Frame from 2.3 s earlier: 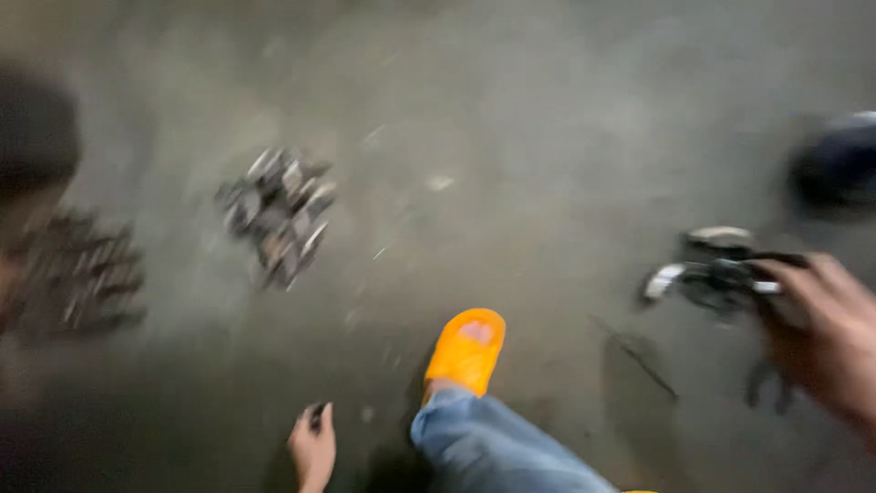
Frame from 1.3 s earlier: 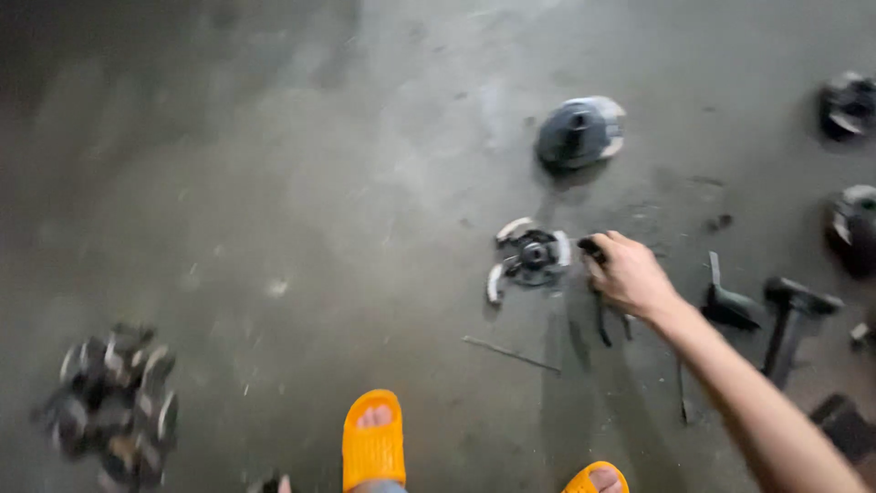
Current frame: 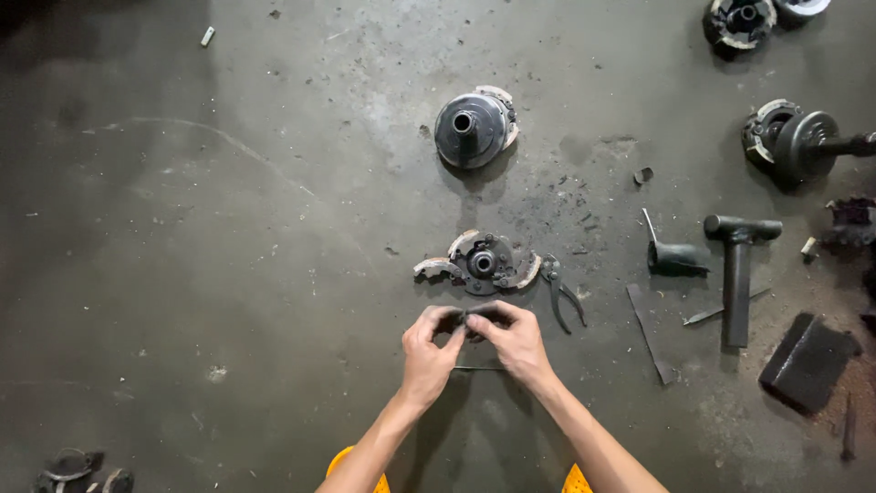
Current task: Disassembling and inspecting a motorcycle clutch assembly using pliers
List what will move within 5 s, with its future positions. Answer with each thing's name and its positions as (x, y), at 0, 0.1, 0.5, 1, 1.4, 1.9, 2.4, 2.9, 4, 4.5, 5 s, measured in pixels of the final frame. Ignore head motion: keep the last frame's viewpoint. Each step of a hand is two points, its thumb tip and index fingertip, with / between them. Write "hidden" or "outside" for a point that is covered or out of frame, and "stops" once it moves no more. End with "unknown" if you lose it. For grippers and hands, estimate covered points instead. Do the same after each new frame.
three-shoe clutch assembly: (482, 263) (482, 263) (482, 263) (482, 263) (476, 273) (471, 278) (471, 275) (471, 279) (470, 287) stops
slip-joint pliers: (560, 290) (560, 290) (560, 290) (560, 290) (560, 290) (560, 290) (560, 290) (560, 280) (508, 250) (532, 260) (504, 258)
small dark clutch spring: (461, 319) (465, 317) (470, 317) (404, 272) (412, 277) (436, 304) (462, 259) (469, 254) (472, 257) hidden hidden
left hand: (465, 325)/(463, 312) (466, 323)/(466, 313) (464, 323)/(465, 316) (412, 278)/(409, 276) (421, 287)/(417, 284) (440, 311)/(439, 309) (463, 262)/(463, 255) stops
right hand: (470, 318)/(469, 312) (472, 319)/(471, 312) (476, 316)/(481, 305) (520, 270)/(528, 254) (498, 274)/(508, 251) (488, 289)/(503, 293) (548, 287)/(544, 279) (553, 288)/(567, 277) (506, 260)/(507, 251) (536, 268)/(534, 255) (488, 250)/(486, 251)

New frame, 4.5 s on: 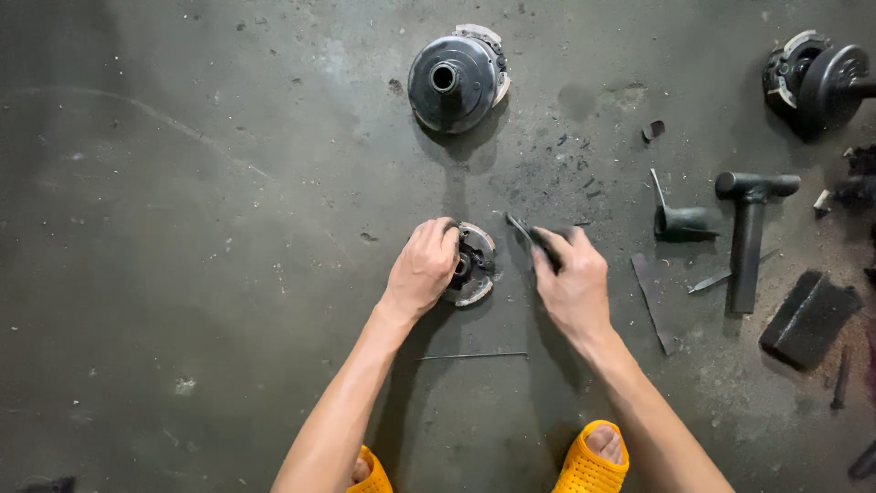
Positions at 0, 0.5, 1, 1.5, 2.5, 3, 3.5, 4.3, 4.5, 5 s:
three-shoe clutch assembly: (460, 264) (463, 265) (464, 259) (465, 265) (444, 261) (470, 268) (471, 275) (484, 274) (486, 280) (475, 285)
slip-joint pliers: (532, 240) (506, 242) (524, 213) (498, 229) (557, 235) stops
thin metal hook rod: (472, 356) (472, 356) (472, 356) (472, 356) (493, 273) (502, 234) (504, 256) (477, 293) (478, 296) hidden
left hand: (451, 241)/(453, 232) (455, 239)/(456, 235) (457, 238)/(461, 229) (460, 242)/(469, 223) (409, 222)/(402, 202) (456, 305)/(445, 230) (453, 291)/(429, 242) (471, 279)/(453, 261) (473, 281)/(456, 263) (463, 280)/(453, 270)
right hand: (535, 246)/(532, 231) (483, 231)/(480, 232) (509, 216)/(502, 210) (481, 240)/(482, 227) (494, 338)/(496, 330) (513, 251)/(510, 243) (510, 262)/(527, 265) (497, 311)/(486, 302) (499, 306)/(491, 307) (502, 291)/(505, 296)

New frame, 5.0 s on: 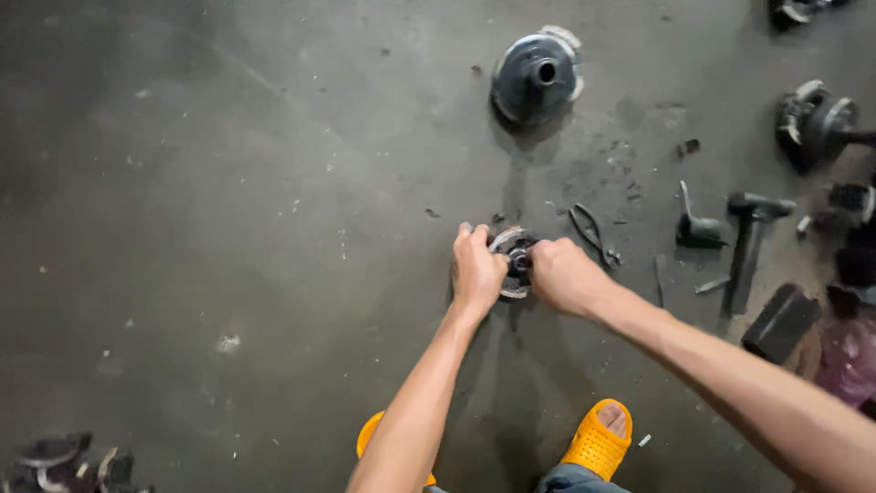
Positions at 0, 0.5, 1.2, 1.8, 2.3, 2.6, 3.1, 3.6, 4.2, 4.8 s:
three-shoe clutch assembly: (517, 263) (513, 274) (538, 231) (531, 238) (535, 242) (534, 245) (537, 242) (543, 248) (534, 261) (529, 254)
thin metal hook rod: hidden hidden (632, 266) (642, 247) (628, 241) (620, 237) (617, 258) (614, 264) (610, 270) (797, 243)
left hand: (501, 258)/(493, 247) (499, 264)/(491, 255) (533, 270)/(509, 217) (523, 273)/(515, 204) (509, 258)/(496, 218) (521, 258)/(506, 213) (524, 245)/(511, 224) (522, 245)/(515, 229) (519, 254)/(510, 238) (516, 299)/(504, 250)
right hand: (541, 271)/(542, 276) (530, 243)/(532, 246) (590, 276)/(596, 282) (581, 253)/(584, 252) (578, 237)/(585, 250) (562, 250)/(566, 247) (552, 277)/(544, 272) (562, 258)/(559, 262) (591, 265)/(598, 266) (566, 254)/(567, 225)

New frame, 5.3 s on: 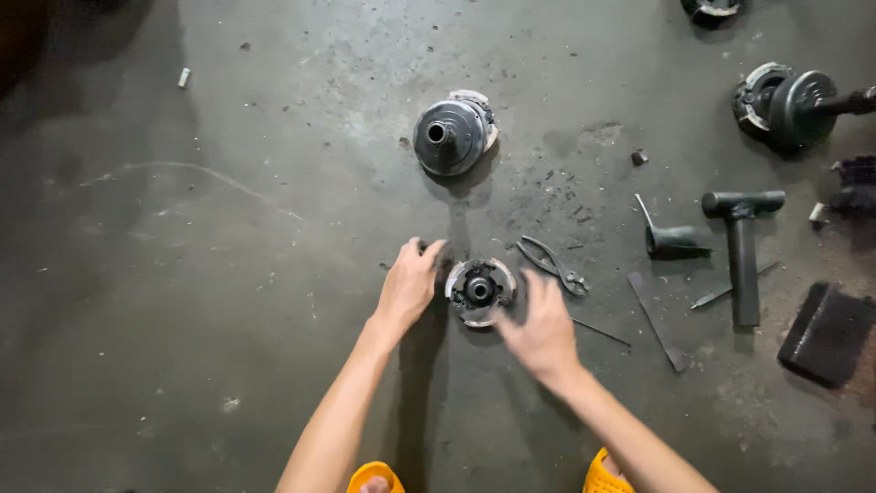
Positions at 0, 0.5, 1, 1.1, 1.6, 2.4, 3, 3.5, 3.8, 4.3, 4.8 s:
slip-joint pliers: (554, 267) (554, 267) (554, 267) (554, 267) (562, 261) (499, 256) (616, 266) stops
thin metal hook rod: (591, 329) (591, 329) (591, 329) (591, 329) (591, 329) (591, 329) (551, 301) (515, 277) (515, 289) (506, 303) (507, 292)
small dark clutch spring: (441, 251) (426, 286) (455, 296) (448, 276) (461, 258) hidden hidden hidden hidden hidden hidden
left hand: (433, 268)/(442, 247) (437, 299)/(433, 280) (460, 303)/(457, 298) (453, 283)/(451, 278) (460, 260)/(458, 259) (467, 261)/(465, 254) (454, 334)/(470, 261) (489, 295)/(466, 251) (489, 298)/(467, 253) (491, 295)/(470, 254) (492, 291)/(472, 253)
right hand: (493, 315)/(519, 270) (492, 318)/(490, 255) (539, 288)/(555, 268) (549, 289)/(571, 267) (552, 280)/(561, 273) (487, 240)/(482, 245) (578, 354)/(588, 336) (524, 273)/(535, 280) (525, 296)/(532, 292) (517, 312)/(523, 316) (519, 303)/(526, 299)

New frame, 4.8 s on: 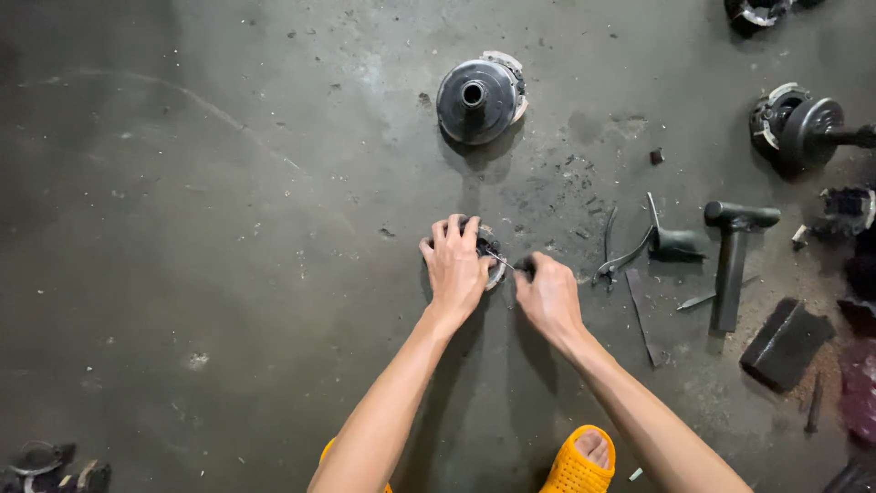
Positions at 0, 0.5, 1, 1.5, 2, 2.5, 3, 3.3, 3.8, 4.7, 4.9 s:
thin metal hook rod: (509, 264) (504, 268) (491, 261) hidden hidden hidden (514, 263) (519, 260) (510, 275) (492, 279) (488, 280)
left hand: (491, 263)/(476, 223) (491, 262)/(478, 222) (489, 261)/(479, 223) (479, 243)/(479, 226) (485, 250)/(481, 221) (490, 246)/(471, 213) (498, 275)/(482, 227) (500, 275)/(484, 228) (496, 274)/(485, 232) (493, 259)/(487, 235) (493, 270)/(484, 240)
right hand: (519, 276)/(524, 273) (515, 281)/(517, 282) (515, 275)/(517, 277) (500, 257)/(507, 267) (493, 246)/(502, 253) (485, 234)/(493, 233) (538, 263)/(549, 263) (525, 267)/(534, 266) (516, 286)/(518, 291) (499, 255)/(499, 238) (509, 265)/(523, 254)

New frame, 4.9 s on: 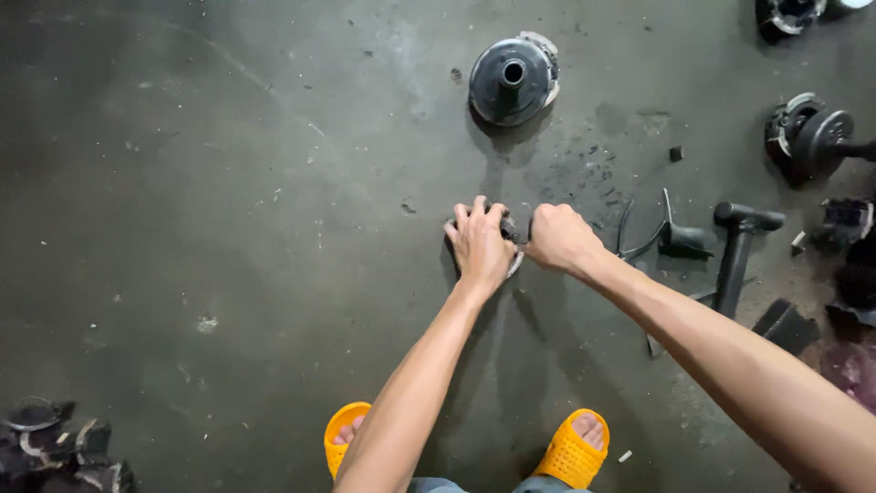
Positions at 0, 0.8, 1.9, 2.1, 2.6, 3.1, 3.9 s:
three-shoe clutch assembly: (491, 244) (494, 242) (488, 229) (484, 223) stops
thin metal hook rod: (523, 246) (554, 230) (527, 239) (522, 236) (549, 215) (527, 227) (495, 281)
small dark clutch spring: hidden hidden hidden hidden (502, 216) (499, 243) (464, 191)
left hand: (510, 249)/(504, 219) (507, 280)/(499, 198) (505, 260)/(508, 222) (506, 243)/(508, 221) (501, 224)/(496, 211) (496, 252)/(495, 245) (470, 198)/(467, 192)
right hand: (530, 244)/(544, 234) (562, 245)/(567, 240) (534, 246)/(532, 241) (528, 248)/(525, 241) (546, 232)/(544, 227) (513, 246)/(513, 242) (512, 286)/(514, 271)

